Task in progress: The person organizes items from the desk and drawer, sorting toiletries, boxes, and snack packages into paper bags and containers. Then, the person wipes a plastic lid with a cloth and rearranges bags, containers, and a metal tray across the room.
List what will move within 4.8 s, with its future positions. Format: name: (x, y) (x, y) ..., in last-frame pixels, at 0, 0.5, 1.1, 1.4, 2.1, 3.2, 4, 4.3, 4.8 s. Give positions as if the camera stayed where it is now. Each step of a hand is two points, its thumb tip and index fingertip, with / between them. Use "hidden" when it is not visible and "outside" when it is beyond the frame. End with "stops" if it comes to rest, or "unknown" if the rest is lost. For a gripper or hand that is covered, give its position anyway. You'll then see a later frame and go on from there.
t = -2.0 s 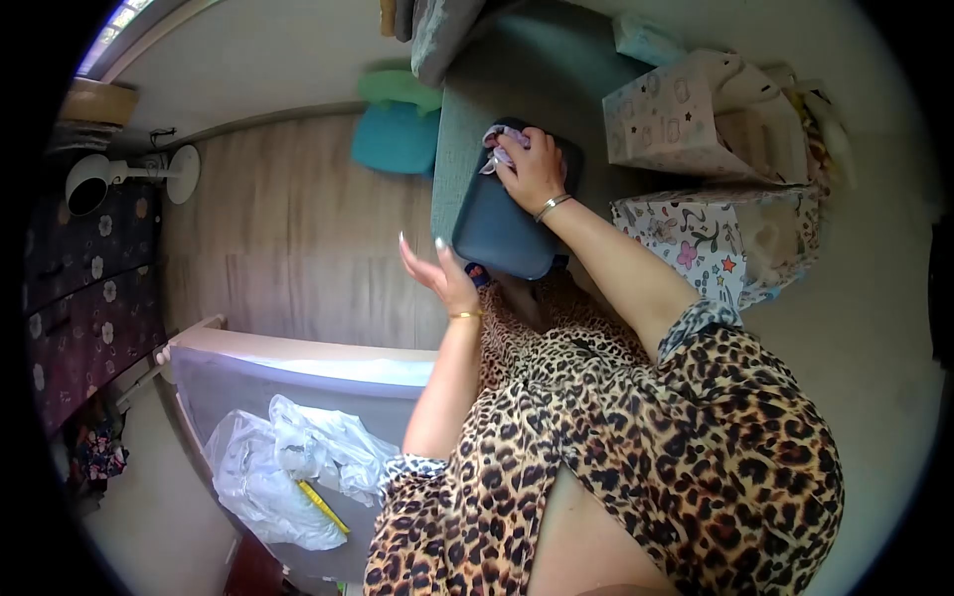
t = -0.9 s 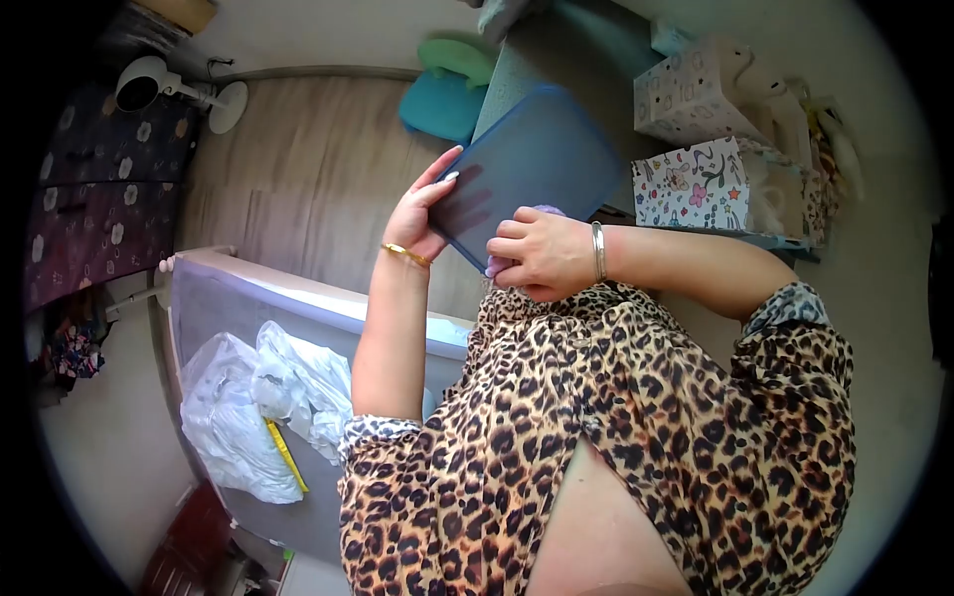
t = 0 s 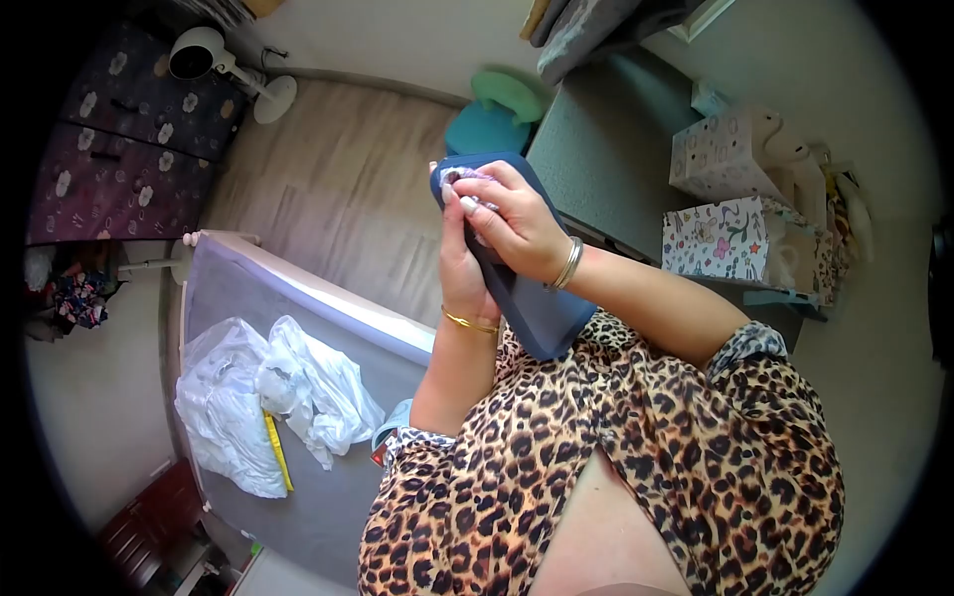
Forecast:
translucent blue plastic lid: (519, 261) (490, 221) (515, 247) (548, 256) (472, 132) (480, 76) (543, 134) (563, 168) (582, 177)
purple cloth: (468, 188) (491, 311) (541, 134) (486, 142) (570, 192) (540, 163) (541, 182) (549, 170) (601, 113)
left hand: (440, 197)/(469, 178) (437, 206)/(442, 173) (496, 246)/(488, 152) (512, 241)/(517, 156) (446, 160)/(403, 94) (449, 140)/(355, 68) (495, 147)/(471, 91) (545, 164)/(497, 108) (545, 168)/(495, 105)
right hand: (471, 210)/(458, 190) (522, 335)/(499, 332) (549, 154)/(537, 137) (518, 162)/(496, 140) (561, 164)/(557, 170) (557, 181)/(548, 173) (533, 126)/(517, 130) (547, 124)/(530, 114) (608, 98)/(604, 82)

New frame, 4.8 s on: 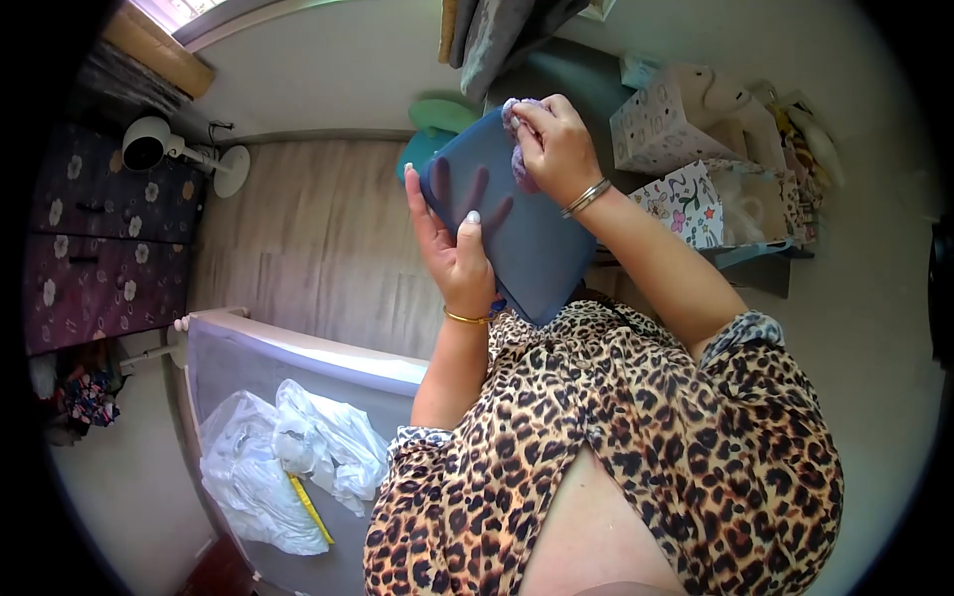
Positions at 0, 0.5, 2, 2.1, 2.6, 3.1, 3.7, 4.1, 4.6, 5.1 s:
translucent blue plastic lid: (514, 213) (452, 188) (435, 227) (440, 235) (425, 254) (426, 253) (718, 259) (751, 239) (751, 232) (756, 200)
purple cloth: (520, 142) (511, 166) (446, 197) (438, 139) (487, 196) (634, 79) stops
dark blue container filled with packets and boxes: hidden hidden hidden hidden hidden (802, 181) (802, 181) (802, 181) (803, 170) (835, 175)
left hand: (472, 220)/(411, 172) (399, 194)/(356, 157) (477, 187)/(502, 182) (481, 188)/(503, 187) (431, 252)/(445, 251) (406, 243)/(411, 241) (670, 272)/(661, 261) (748, 198)/(728, 179) (756, 152)/(749, 147) (783, 151)/(779, 149)
right hand: (523, 126)/(515, 110) (518, 183)/(504, 169) (442, 276)/(418, 282) (431, 208)/(412, 207) (446, 281)/(419, 271) (501, 197)/(492, 188) (764, 266)/(758, 259) (763, 272)/(749, 272) (763, 264)/(751, 266) (772, 220)/(758, 224)

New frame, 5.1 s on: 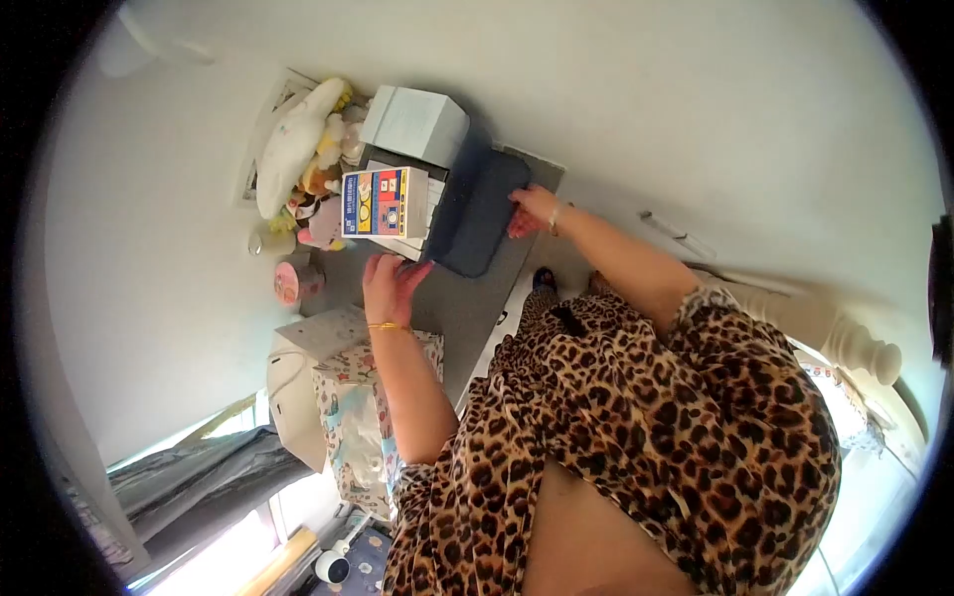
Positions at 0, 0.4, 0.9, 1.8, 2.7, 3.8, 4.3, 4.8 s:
dark blue container filled with packets and boxes: (414, 174) (443, 202) (455, 207) (465, 214) (450, 200) (497, 238) stops
small blue, yellow and red carton: (380, 203) (411, 221) (435, 220) (452, 229) (437, 208) (432, 197) (478, 123) (550, 185)
gray-green desk drawer: hidden hidden hidden hidden hidden (459, 484) (459, 484) (496, 417)
left hand: (397, 256)/(396, 252) (416, 267)/(417, 265) (410, 276)/(430, 266) (428, 275)/(448, 259) (422, 259)/(435, 239) (566, 488)/(560, 482) (580, 489)/(576, 483) (499, 406)/(499, 398)
right hand: (507, 195)/(512, 202) (514, 181)/(522, 165) (514, 151)/(519, 153) (528, 157)/(539, 150) (519, 141)/(512, 164) (451, 221)/(420, 211) (483, 144)/(465, 108) (571, 214)/(540, 157)

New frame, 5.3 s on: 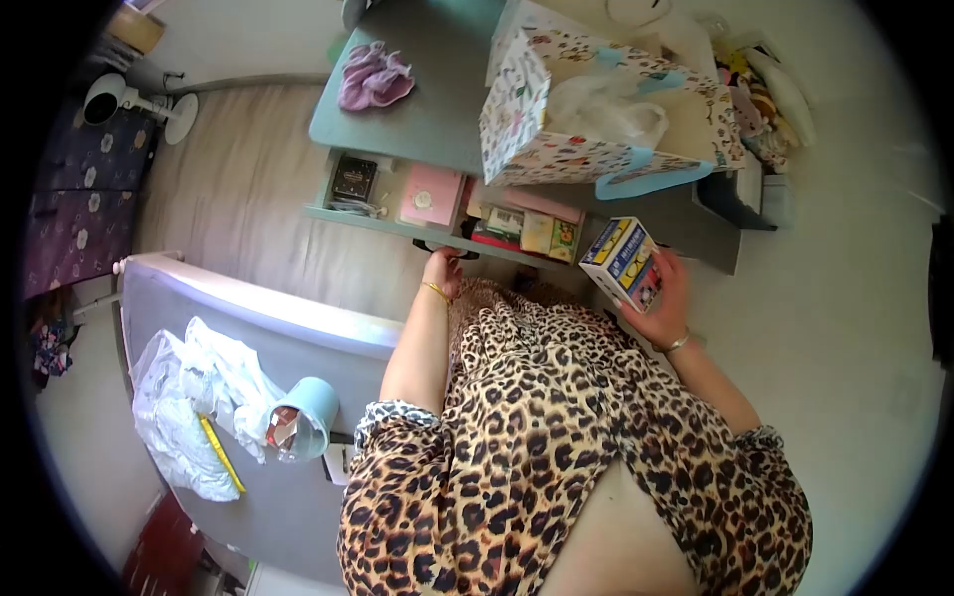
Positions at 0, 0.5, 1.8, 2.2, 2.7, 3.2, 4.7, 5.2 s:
small blue, yellow and red carton: (623, 262) (542, 232) (554, 226) (550, 227) (535, 234) stops
gray-green desk drawer: (447, 213) (461, 244) stops
clear plastic box with pink top: (432, 197) (432, 197) (422, 223) (423, 265) (419, 283) (427, 293) (418, 286) (419, 285)
left hand: (453, 251)/(453, 250) (460, 314)/(464, 306) (426, 263)/(390, 184) (412, 299)/(471, 252) (421, 305)/(470, 269) (421, 319)/(466, 277) (376, 245)/(397, 197) (378, 247)/(393, 197)
right hand: (623, 302)/(653, 254) (553, 269)/(565, 217) (554, 259)/(580, 214) (553, 260)/(574, 212) (538, 262)/(543, 221) (467, 283)/(476, 271) (460, 289)/(458, 272) (460, 289)/(457, 272)

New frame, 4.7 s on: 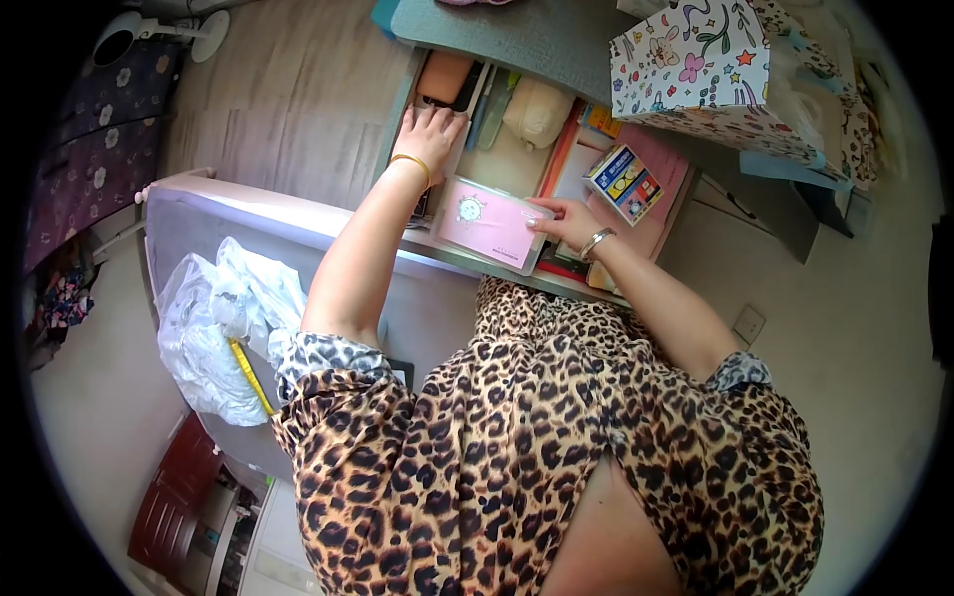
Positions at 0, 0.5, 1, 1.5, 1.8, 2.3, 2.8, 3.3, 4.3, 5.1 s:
clear plastic box with pink top: (492, 225) (490, 226) (538, 209) (553, 213) (531, 195) (444, 115) (459, 113) (454, 104) (447, 90) (448, 75)
pink glasses case: (443, 77) (443, 77) (443, 77) (447, 77) (429, 106) (353, 239) (418, 282) (426, 267) (526, 287) (498, 301)
left hand: (432, 167)/(463, 114) (435, 170)/(458, 115) (442, 190)/(450, 134) (480, 90)/(440, 57) (440, 130)/(407, 107) (373, 284)/(328, 253) (417, 331)/(391, 283) (421, 315)/(396, 267) (496, 310)/(518, 275) (473, 341)/(480, 299)
right hand: (529, 225)/(525, 205) (529, 226)/(524, 204) (578, 232)/(575, 216) (598, 247)/(586, 233) (576, 229)/(565, 215) (448, 151)/(472, 133) (480, 147)/(479, 131) (460, 126)/(479, 115) (449, 123)/(481, 106) (449, 94)/(474, 85)

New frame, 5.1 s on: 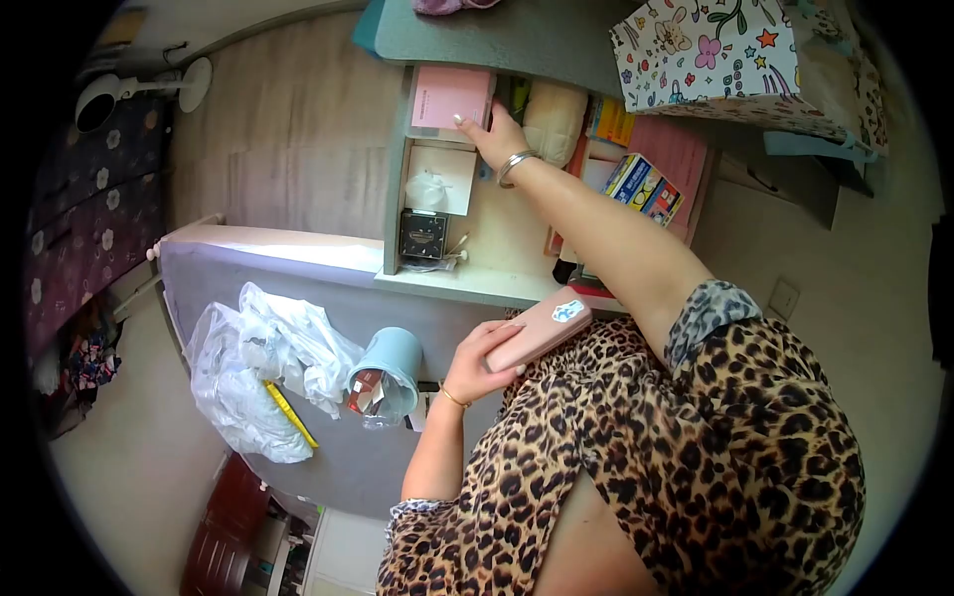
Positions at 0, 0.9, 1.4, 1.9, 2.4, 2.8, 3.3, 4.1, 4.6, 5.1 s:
small blue, yellow and red carton: (644, 189) (651, 149) (655, 128) (550, 170) (560, 159) (560, 159) (560, 159) (560, 159) hidden hidden
gray-green desk drawer: (537, 194) (537, 194) (537, 194) (537, 194) (537, 194) (537, 194) (537, 194) (519, 156) (552, 93) (562, 90)
pink glasses case: (538, 331) (526, 209) (504, 214) (383, 268) (442, 244) (560, 204) (534, 174) (508, 131) hidden hidden
left hand: (517, 370)/(519, 328) (498, 239)/(524, 197) (465, 245)/(494, 202) (365, 333)/(355, 270) (420, 310)/(407, 243) (490, 228)/(492, 157) (454, 255)/(432, 245) (449, 191)/(468, 183) (480, 60)/(502, 66) (476, 59)/(496, 41)
right hand: (456, 120)/(480, 106) (650, 183)/(672, 145) (609, 135)/(682, 149) (533, 228)/(516, 150) (510, 207)/(493, 146) (583, 219)/(573, 212) (524, 197)/(543, 203) (605, 177)/(599, 192) (734, 198)/(725, 205) (786, 182)/(772, 190)

